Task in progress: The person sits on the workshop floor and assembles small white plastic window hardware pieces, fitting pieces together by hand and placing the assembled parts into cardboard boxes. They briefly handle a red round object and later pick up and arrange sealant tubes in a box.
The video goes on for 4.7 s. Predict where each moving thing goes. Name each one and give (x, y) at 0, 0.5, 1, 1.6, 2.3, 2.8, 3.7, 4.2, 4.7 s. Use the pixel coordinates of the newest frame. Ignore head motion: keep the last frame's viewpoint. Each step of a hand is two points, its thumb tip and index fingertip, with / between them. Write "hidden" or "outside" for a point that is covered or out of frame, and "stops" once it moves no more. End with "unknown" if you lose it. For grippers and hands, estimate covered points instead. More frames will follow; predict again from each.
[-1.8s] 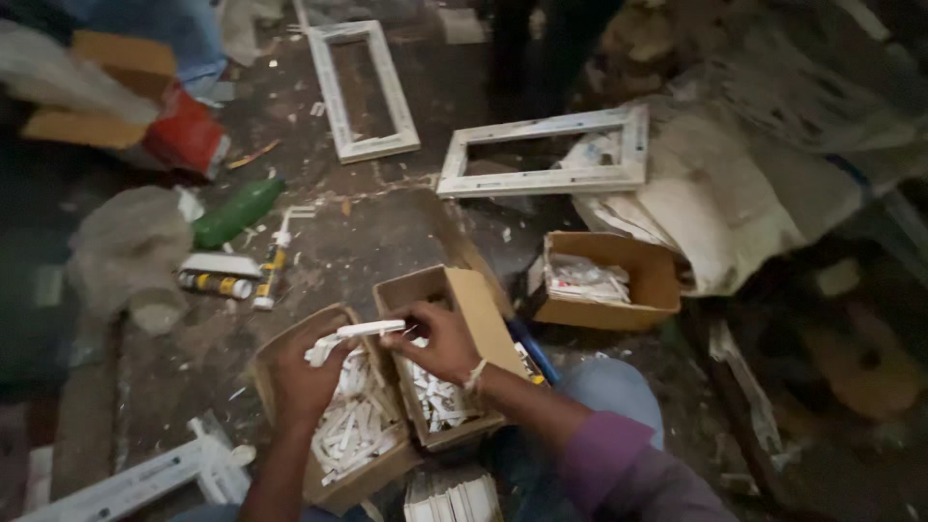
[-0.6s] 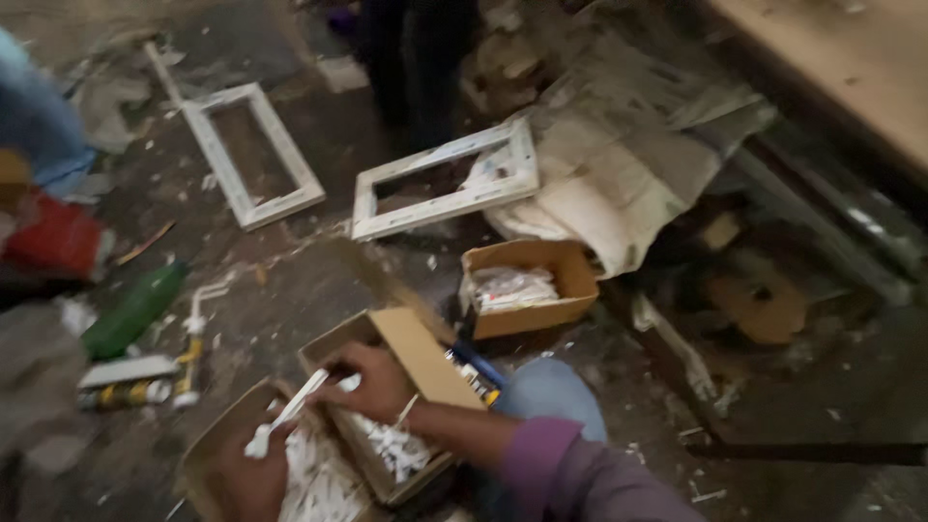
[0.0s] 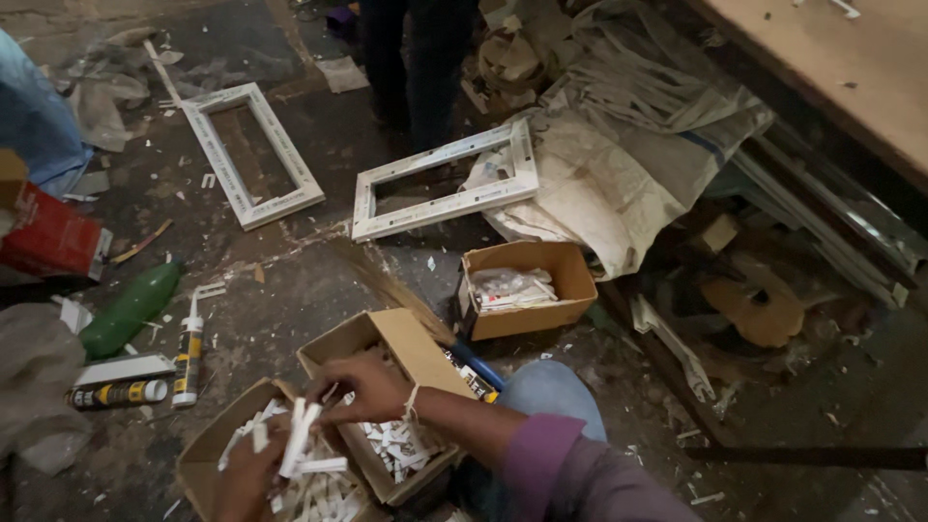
white plastic hardware piece: (300, 435) (350, 455) hidden hidden hidden hidden hidden hidden hidden
white plastic hardware piece: hidden hidden (379, 435) (352, 372) (339, 393) (330, 379) (351, 377) (355, 399) hidden
white plastic hardware piece: hidden hidden (325, 420) (271, 413) (325, 407) (288, 412) (310, 415) (322, 416) (336, 428)
left hand: (282, 434)/(295, 430) (271, 417)/(277, 429) (349, 408)/(359, 399) (287, 391)/(303, 388) (342, 394)/(337, 380) (322, 391)/(315, 382) (257, 397)/(263, 395) (362, 401)/(354, 388) (329, 392)/(344, 376)
right hand: (318, 426)/(311, 402) (363, 459)/(353, 431) (399, 397)/(401, 358) (376, 384)/(362, 367) (356, 421)/(354, 395) (348, 386)/(339, 366) (357, 367)/(371, 369) (375, 422)/(372, 400) (382, 412)/(381, 389)

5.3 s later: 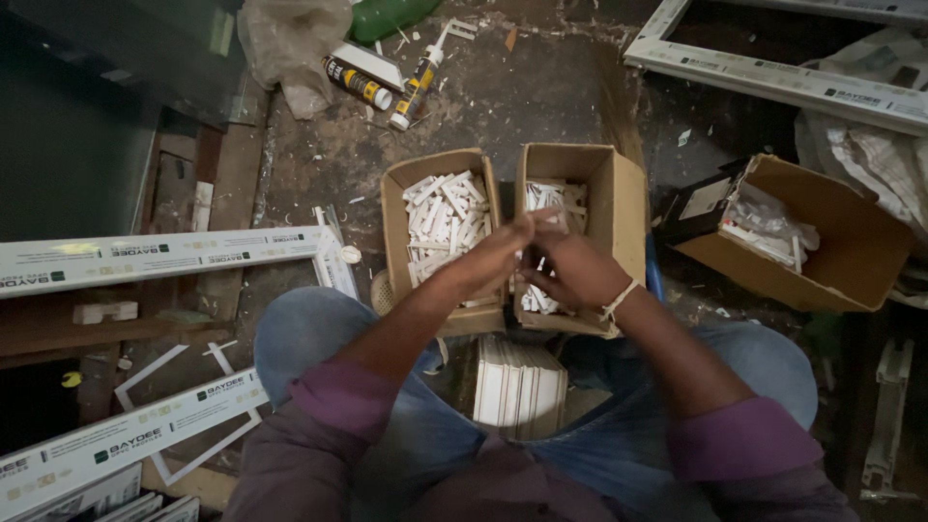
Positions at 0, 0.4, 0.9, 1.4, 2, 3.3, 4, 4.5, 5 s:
white plastic hardware piece: (518, 258) (524, 243) (536, 220) (545, 226) (534, 241) (573, 276) hidden hidden hidden
left hand: (523, 212)/(557, 210) (506, 198)/(548, 190) (526, 219)/(524, 221) (532, 228)/(528, 229) (531, 223)/(531, 238) (499, 200)/(503, 202) (464, 266)/(471, 251) (456, 271)/(455, 272) (462, 232)/(461, 224)
right hand: (522, 274)/(523, 248) (527, 261)/(535, 248) (538, 231)/(556, 222) (541, 239)/(554, 222) (552, 233)/(553, 199) (585, 290)/(594, 260) (555, 251)/(582, 208) (533, 252)/(551, 210) (534, 244)/(553, 205)

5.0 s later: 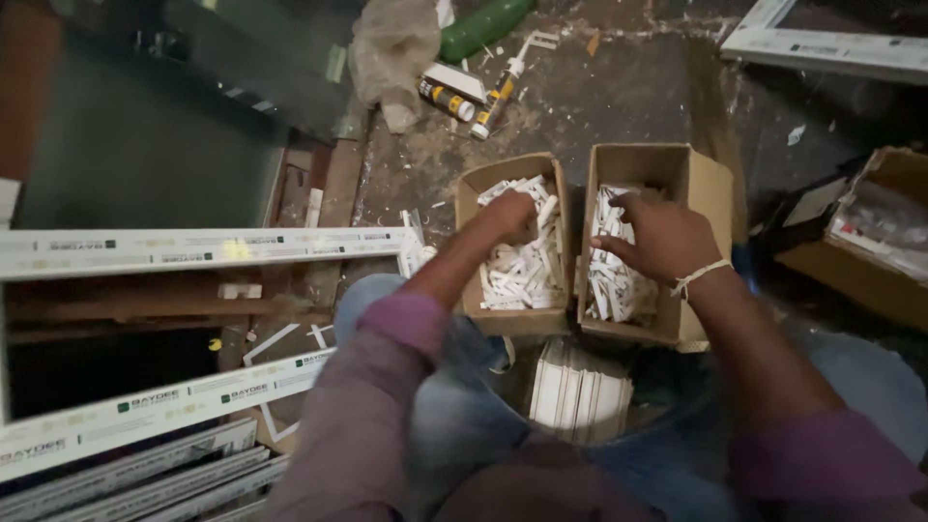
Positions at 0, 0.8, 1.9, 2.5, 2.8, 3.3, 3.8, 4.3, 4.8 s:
white plastic hardware piece: hidden (593, 225) (653, 191) (602, 211) (597, 212) hidden hidden hidden hidden
white plastic hardware piece: hidden hidden (586, 203) (578, 211) (577, 207) (603, 244) (602, 230) (605, 224) (583, 247)
left hand: (529, 233)/(529, 226) (605, 240)/(575, 239) (604, 212)/(600, 188) (607, 219)/(592, 199) (599, 220)/(597, 207) (625, 254)/(615, 243) (604, 207)/(626, 211) (607, 214)/(618, 197) (603, 211)/(606, 215)
right hand: (596, 245)/(620, 207) (581, 278)/(590, 271) (620, 208)/(679, 165) (603, 221)/(609, 209) (595, 232)/(603, 227) (645, 262)/(655, 240) (639, 220)/(656, 201) (614, 233)/(623, 219) (594, 224)/(603, 226)

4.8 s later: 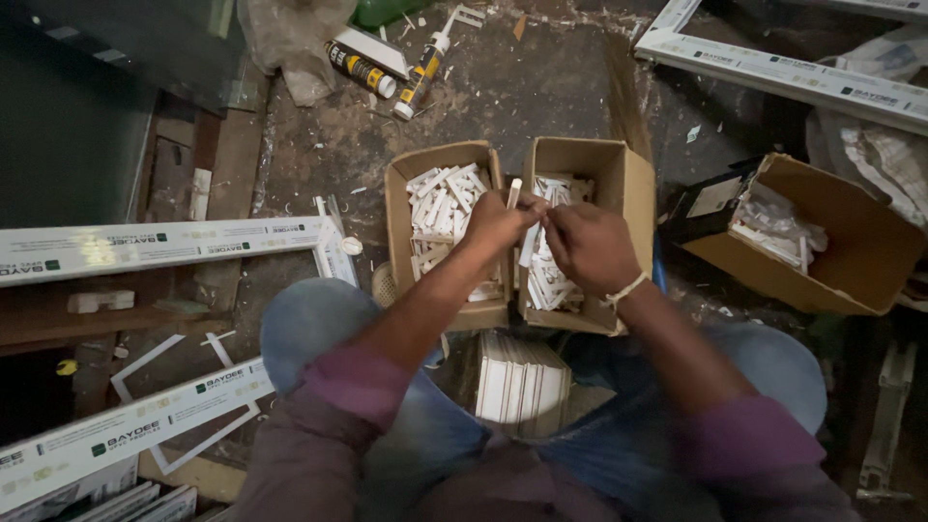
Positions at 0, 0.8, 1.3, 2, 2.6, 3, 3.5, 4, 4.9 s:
white plastic hardware piece: (529, 244) (551, 215) (555, 222) (666, 157) hidden hidden hidden hidden hidden
white plastic hardware piece: (513, 194) (512, 202) (511, 209) (506, 191) (548, 200) (551, 213) (583, 183) hidden hidden
white plastic hardware piece: hidden hidden hidden hidden hidden hidden (494, 179) (561, 224) hidden
left hand: (544, 207)/(546, 209) (556, 229)/(562, 215) (555, 215)/(571, 192) (547, 195)/(537, 189) (548, 218)/(547, 194) (550, 211)/(550, 167) (491, 163)/(503, 159) (558, 237)/(555, 212) (481, 310)/(487, 276)
right hand: (544, 223)/(552, 224) (553, 229)/(540, 227) (566, 219)/(556, 211) (673, 157)/(674, 155) (578, 200)/(581, 189) (560, 208)/(561, 198) (587, 183)/(600, 187) (590, 233)/(606, 228) (529, 223)/(537, 192)

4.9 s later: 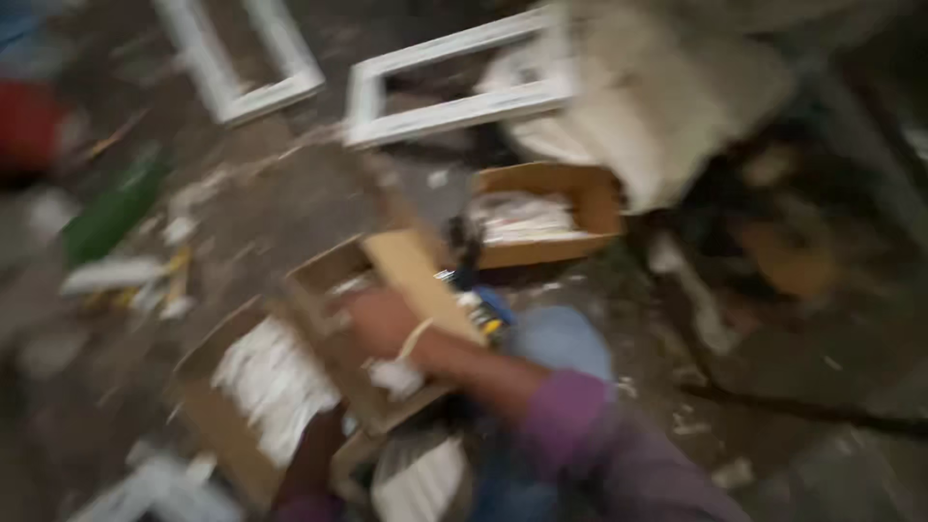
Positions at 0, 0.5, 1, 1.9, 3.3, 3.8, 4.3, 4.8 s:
white plastic hardware piece: hidden hidden hidden (335, 336) (334, 297) (335, 297) (345, 301) (341, 332)
left hand: (373, 423)/(361, 388) (370, 422)/(357, 408) (285, 405)/(292, 389) (323, 327)/(336, 318) (343, 318)/(335, 308) (335, 317)/(327, 302) (342, 320)/(333, 303) (349, 316)/(342, 307)
right hand: (335, 338)/(325, 309) (301, 363)/(321, 337) (298, 392)/(281, 347) (338, 372)/(340, 334) (340, 330)/(351, 326) (344, 329)/(344, 320) (351, 313)/(349, 300) (341, 338)/(339, 329)

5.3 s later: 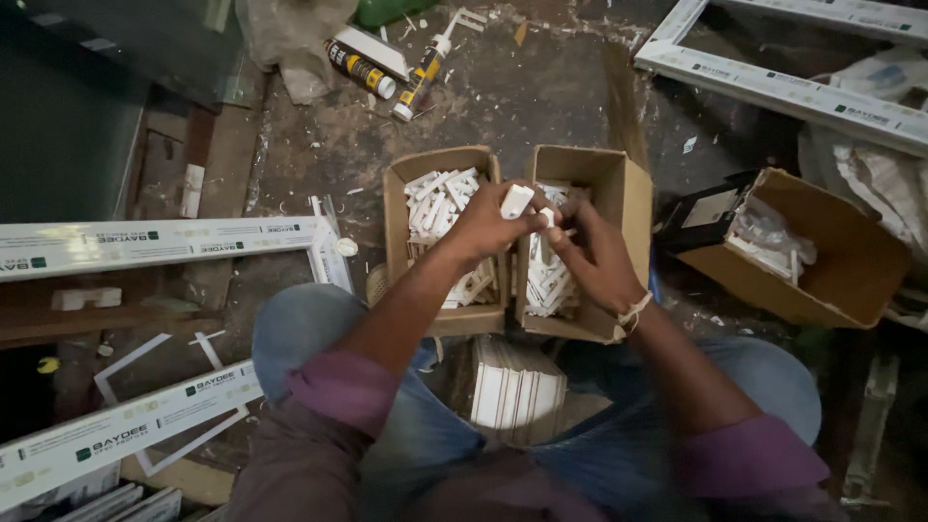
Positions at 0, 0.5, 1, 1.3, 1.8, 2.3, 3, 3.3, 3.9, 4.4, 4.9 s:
white plastic hardware piece: (548, 218) (554, 227) (564, 242) (558, 243) (565, 212) (604, 197) hidden hidden hidden hidden hidden
bunch of white plastic pieces: (516, 202) (528, 220) (536, 233) (517, 208) (524, 211) (514, 201) (533, 224) (500, 188) (517, 203) (499, 194) (535, 225)
left hand: (547, 220)/(549, 210) (554, 237)/(566, 222) (560, 249)/(586, 237) (560, 225)/(576, 208) (562, 220)/(552, 205) (544, 204)/(533, 189) (547, 215)/(571, 186) (535, 187)/(552, 173) (545, 219)/(547, 204) (533, 203)/(526, 191) (537, 198)/(568, 202)
right hand: (553, 233)/(556, 224) (558, 233)/(540, 215) (578, 234)/(557, 222) (568, 228)/(556, 218) (569, 222)/(567, 219) (613, 210)/(620, 201) (544, 239)/(546, 221) (554, 228)/(542, 225) (552, 241)/(558, 227) (572, 276)/(570, 259) (576, 231)/(591, 219)

